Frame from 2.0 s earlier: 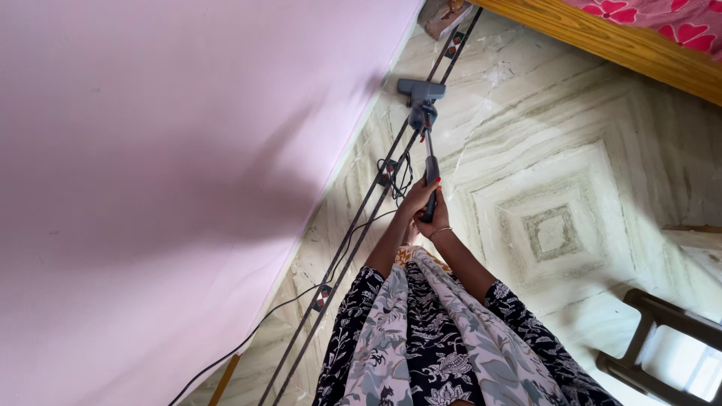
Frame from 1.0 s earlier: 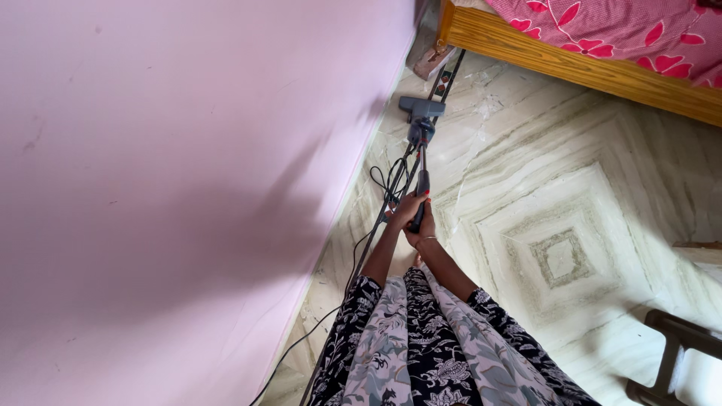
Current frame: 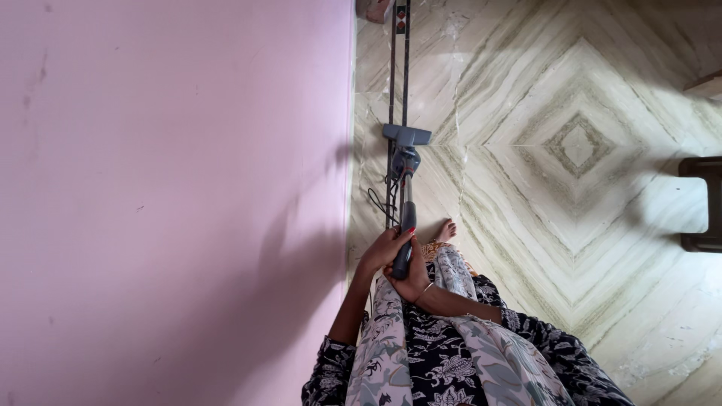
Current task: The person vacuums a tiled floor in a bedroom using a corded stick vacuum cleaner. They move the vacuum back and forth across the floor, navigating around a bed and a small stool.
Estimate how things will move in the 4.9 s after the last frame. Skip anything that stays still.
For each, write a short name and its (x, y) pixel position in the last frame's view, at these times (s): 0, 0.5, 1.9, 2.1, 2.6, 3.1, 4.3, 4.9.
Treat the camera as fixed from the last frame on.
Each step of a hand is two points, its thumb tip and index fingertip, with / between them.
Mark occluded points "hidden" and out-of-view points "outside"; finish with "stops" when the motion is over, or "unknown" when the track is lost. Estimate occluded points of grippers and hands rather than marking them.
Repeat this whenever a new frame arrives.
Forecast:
gray corded stick vacuum cleaner: (406, 170) (439, 110) (456, 157) (477, 135) (503, 117) (476, 161) (580, 124) (512, 189)
left hand: (412, 231)/(409, 238) (439, 178)/(437, 178) (455, 222)/(445, 225) (465, 198)/(457, 198) (490, 181)/(480, 179) (454, 223)/(446, 224) (547, 191)/(530, 181) (479, 246)/(456, 237)
right hand: (414, 238)/(395, 249) (440, 183)/(424, 187) (454, 225)/(431, 223) (465, 199)/(444, 196) (489, 184)/(470, 177) (450, 227)/(419, 226) (542, 190)/(516, 177) (467, 242)/(441, 229)

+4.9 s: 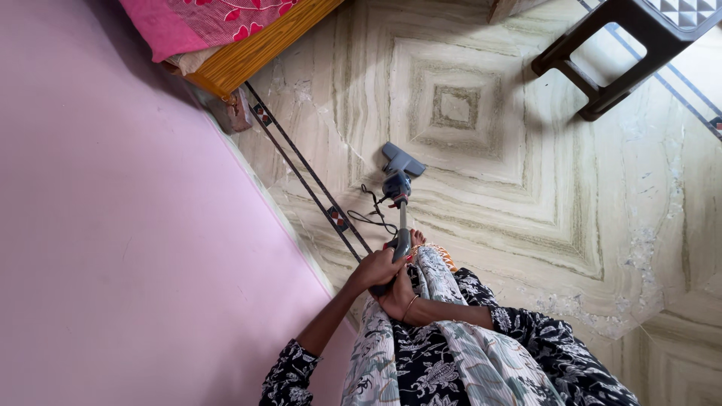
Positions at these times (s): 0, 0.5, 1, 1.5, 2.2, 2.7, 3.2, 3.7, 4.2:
gray corded stick vacuum cleaner: (399, 195) (419, 170) (469, 128) (456, 160) (447, 147) (447, 110) (411, 120) (461, 89) (516, 76)
left hand: (407, 258)/(390, 262) (413, 237)/(398, 236) (461, 195)/(448, 194) (452, 216)/(434, 220) (433, 195)/(419, 199) (416, 162)/(410, 166) (380, 167)/(369, 170) (405, 125)/(394, 124) (451, 107)/(441, 105)
right hand: (402, 259)/(376, 263) (409, 235)/(382, 234) (456, 191)/(424, 188) (449, 219)/(419, 214) (428, 197)/(405, 193) (417, 164)/(397, 155) (379, 169)/(362, 158) (405, 129)/(393, 112) (453, 105)/(446, 89)

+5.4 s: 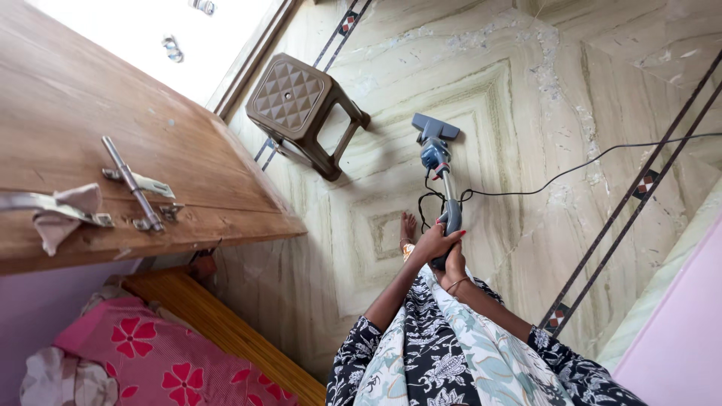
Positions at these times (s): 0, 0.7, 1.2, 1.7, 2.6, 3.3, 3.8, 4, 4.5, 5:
gray corded stick vacuum cleaner: (438, 164) (437, 105) (442, 29) (445, 1) outside outside outside outside outside outside
left hand: (462, 233)/(446, 238) (447, 153)/(441, 166) (428, 70)/(426, 85) (429, 41)/(414, 59) outside outside outside outside outside outside
right hand: (461, 233)/(440, 231) (449, 158)/(433, 164) (429, 70)/(411, 71) (431, 45)/(413, 51) outside outside outside outside outside outside

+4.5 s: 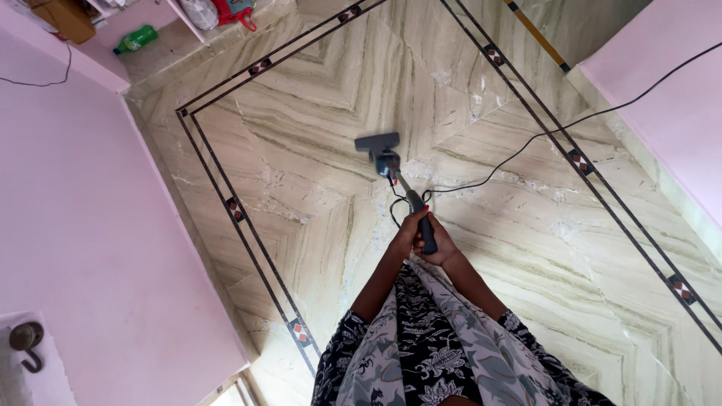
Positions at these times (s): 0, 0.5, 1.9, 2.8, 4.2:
gray corded stick vacuum cleaner: (391, 170) (384, 161) (342, 94) (360, 39) (352, 46)
left hand: (425, 207)/(421, 226) (403, 192)/(402, 212) (359, 127)/(352, 145) (359, 75)/(363, 92) (356, 78)/(350, 94)
right hand: (431, 211)/(419, 227) (413, 199)/(400, 216) (365, 141)/(346, 144) (366, 92)/(350, 98) (359, 90)/(342, 93)

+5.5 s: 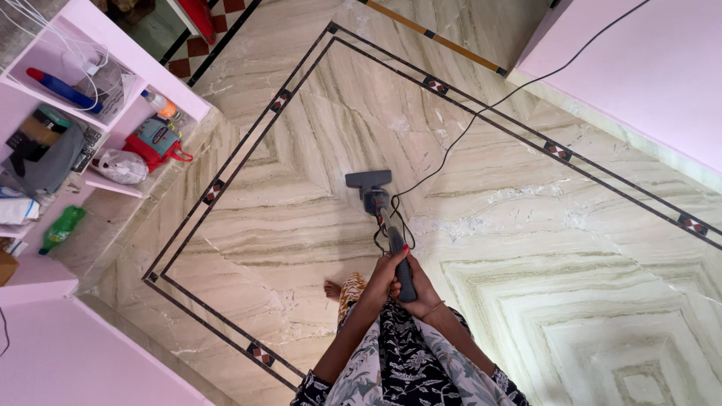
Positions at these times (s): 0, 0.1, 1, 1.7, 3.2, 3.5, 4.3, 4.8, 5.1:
gray corded stick vacuum cleaner: (380, 209) (382, 206) (382, 202) (378, 181) (365, 174) (371, 207) (364, 217) (401, 258) (412, 239)
left hand: (405, 246)/(406, 260) (406, 243)/(406, 257) (403, 233)/(405, 249) (397, 225)/(398, 240) (392, 215)/(395, 232) (402, 242)/(402, 264) (400, 262)/(405, 281) (443, 284)/(455, 287) (467, 263)/(473, 268)
right hand: (409, 254)/(397, 268) (410, 249)/(397, 264) (410, 239)/(398, 250) (403, 230)/(391, 242) (398, 217)/(390, 235) (415, 247)/(406, 264) (405, 265)/(399, 286) (462, 300)/(459, 321) (486, 274)/(498, 295)

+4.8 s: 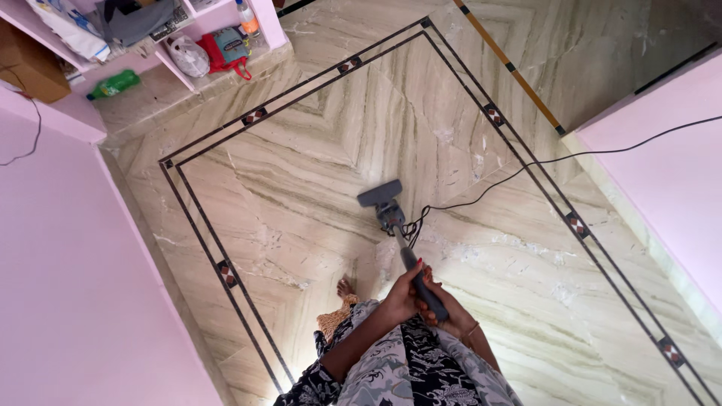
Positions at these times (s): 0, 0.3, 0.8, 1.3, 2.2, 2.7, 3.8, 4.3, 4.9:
gray corded stick vacuum cleaner: (394, 224) (410, 214) (387, 202) (387, 215) (353, 193) (329, 192) (315, 199) (346, 190) (300, 219)
left hand: (419, 262)/(428, 271) (448, 256)/(451, 263) (417, 222)/(425, 224) (416, 227)/(427, 230) (388, 188)/(399, 187) (357, 191)/(366, 186) (351, 198)/(357, 188) (383, 185)/(389, 179) (341, 195)/(346, 192)
right hand: (429, 282)/(418, 298) (460, 271)/(462, 293) (431, 229)/(441, 244) (439, 232)/(446, 248) (415, 193)/(424, 198) (383, 193)/(391, 198) (365, 192)/(385, 196) (401, 177)/(416, 180) (356, 186)/(371, 185)

